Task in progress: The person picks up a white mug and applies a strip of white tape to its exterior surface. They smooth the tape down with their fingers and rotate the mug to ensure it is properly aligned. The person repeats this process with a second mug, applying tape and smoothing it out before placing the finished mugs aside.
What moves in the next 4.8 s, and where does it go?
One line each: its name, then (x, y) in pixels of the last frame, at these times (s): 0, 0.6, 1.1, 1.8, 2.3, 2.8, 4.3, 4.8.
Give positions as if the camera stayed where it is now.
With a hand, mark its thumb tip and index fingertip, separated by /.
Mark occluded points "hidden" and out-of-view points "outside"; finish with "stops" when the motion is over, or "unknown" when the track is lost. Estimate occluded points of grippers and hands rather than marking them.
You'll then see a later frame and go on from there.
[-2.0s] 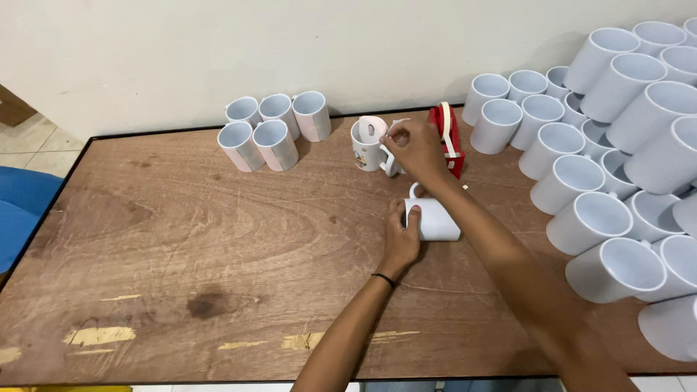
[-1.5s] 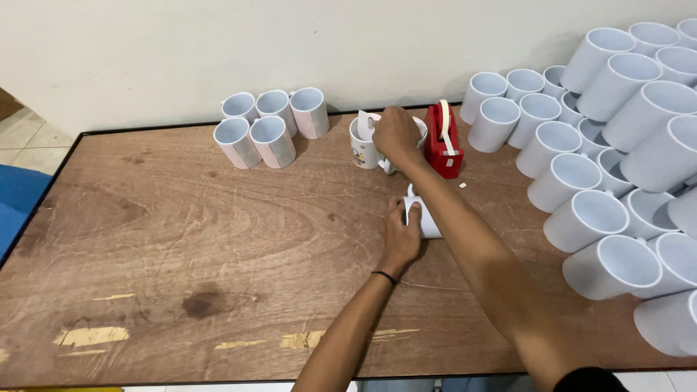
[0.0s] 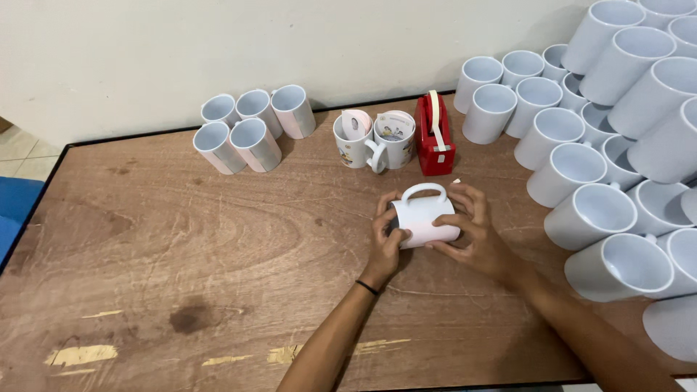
plain white mug: (425, 219) (427, 225) (428, 226) (429, 223) (442, 220) (439, 223) (434, 232) (433, 233)
pale pink paper strip: (428, 232) (426, 236) (428, 234) (429, 228) (442, 216) (439, 219) (435, 230) (434, 231)
left hand: (407, 234)/(412, 214) (398, 230)/(419, 207) (401, 232)/(419, 210) (406, 222)/(420, 212) (431, 227)/(414, 189) (431, 239)/(420, 203) (424, 254)/(416, 211) (422, 252)/(417, 211)
right hand: (430, 244)/(435, 223) (440, 258)/(442, 226) (443, 256)/(444, 220) (440, 256)/(444, 209) (459, 235)/(455, 193) (458, 241)/(451, 198) (436, 138)/(437, 143) (443, 145)/(455, 136)

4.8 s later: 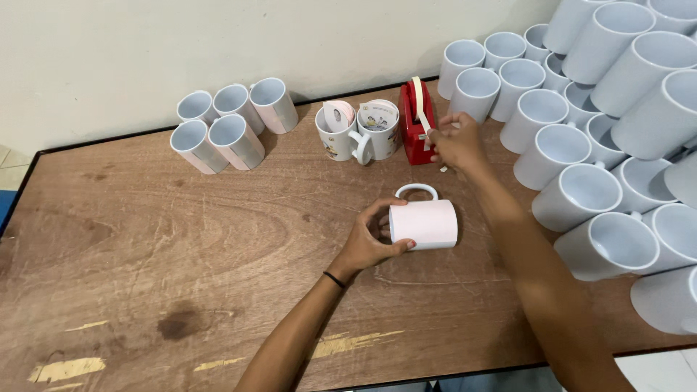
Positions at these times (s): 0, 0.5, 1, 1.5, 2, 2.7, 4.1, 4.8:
plain white mug: (423, 224) (422, 224) (424, 226) (425, 226) (424, 227) (430, 232) (437, 239) (441, 241)
pale pink paper strip: (424, 222) (423, 223) (425, 225) (426, 225) (425, 225) (430, 226) (437, 233) (442, 238)
small piece of white tape: (429, 135) (434, 138) (430, 187) (424, 249) (421, 247) (421, 247) (429, 256) hidden
left hand: (413, 245)/(406, 203) (412, 245)/(405, 203) (415, 247)/(409, 204) (415, 248)/(410, 203) (416, 247)/(410, 204) (417, 245)/(409, 206) (425, 252)/(415, 214) (433, 262)/(419, 219)
right hand: (430, 134)/(441, 125) (436, 150)/(441, 135) (457, 229)/(473, 223) (428, 247)/(446, 264) (429, 244)/(457, 270) (422, 249)/(470, 217) (433, 257)/(477, 223) (439, 260)/(476, 220)

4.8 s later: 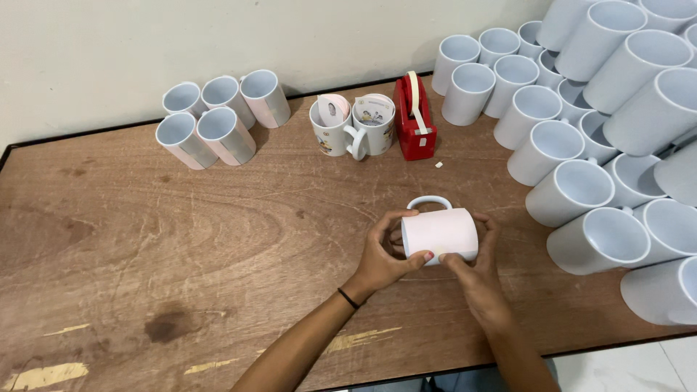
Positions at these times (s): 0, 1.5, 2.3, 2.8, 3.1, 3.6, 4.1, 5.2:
plain white mug: (439, 235) (418, 219) (419, 224) (414, 222) (421, 229) (426, 235) (425, 234) (402, 280)
pale pink paper strip: (440, 233) (419, 226) (419, 233) (415, 232) (426, 244) (434, 251) (432, 249) (393, 286)
small piece of white tape: hidden hidden hidden hidden hidden (423, 114) (425, 133) (422, 283)
left hand: (431, 257)/(416, 214) (389, 212)/(386, 183) (394, 217)/(396, 197) (390, 219)/(391, 198) (402, 233)/(399, 205) (414, 244)/(412, 212) (413, 244)/(410, 212) (393, 250)/(410, 242)
right hand: (438, 254)/(474, 214) (438, 205)/(431, 192) (445, 218)/(435, 197) (449, 194)/(429, 173) (426, 131)/(436, 125) (429, 120)/(428, 116) (424, 137)/(439, 130) (428, 280)/(439, 278)

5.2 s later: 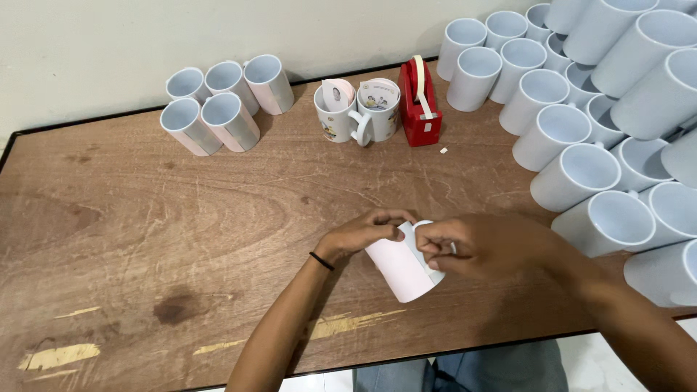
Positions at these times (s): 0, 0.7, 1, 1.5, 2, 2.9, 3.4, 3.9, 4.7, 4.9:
small piece of white tape: (427, 264) hidden hidden hidden hidden hidden (412, 248) (417, 244) (421, 256) (420, 254)
left hand: (398, 234)/(414, 227) (411, 233)/(415, 233) (408, 236)/(415, 232) (406, 239)/(411, 239) (407, 234)/(410, 239) (408, 234)/(413, 238) (406, 233)/(422, 230) (407, 239)/(423, 225) (417, 254)/(425, 234) (417, 254)/(426, 234)
right hand: (433, 260)/(443, 258) (413, 251)/(418, 252) (411, 255)/(418, 245) (413, 256)/(423, 234) (414, 252)/(420, 236) (415, 250)/(420, 235) (414, 250)/(421, 225) (420, 245)/(411, 231) (426, 260)/(421, 232) (423, 253)/(421, 231)

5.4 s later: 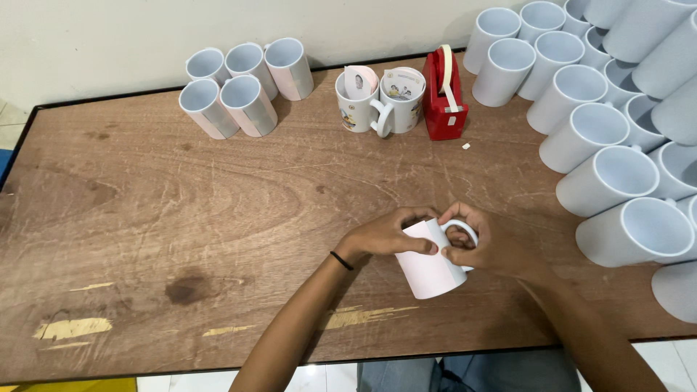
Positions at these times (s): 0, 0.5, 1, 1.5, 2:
plain white mug: (431, 259) (434, 252) (431, 208) (434, 210) (420, 206)
pale pink paper strip: (427, 262) (428, 257) (429, 213) hidden hidden
left hand: (437, 250)/(447, 231) (434, 241)/(441, 218) (392, 170)/(416, 175) (413, 184)/(426, 174) (413, 193)/(407, 174)
right hand: (445, 254)/(441, 226) (460, 207)/(445, 197) (471, 187)/(438, 196) (451, 247)/(451, 202) (458, 201)/(442, 172)

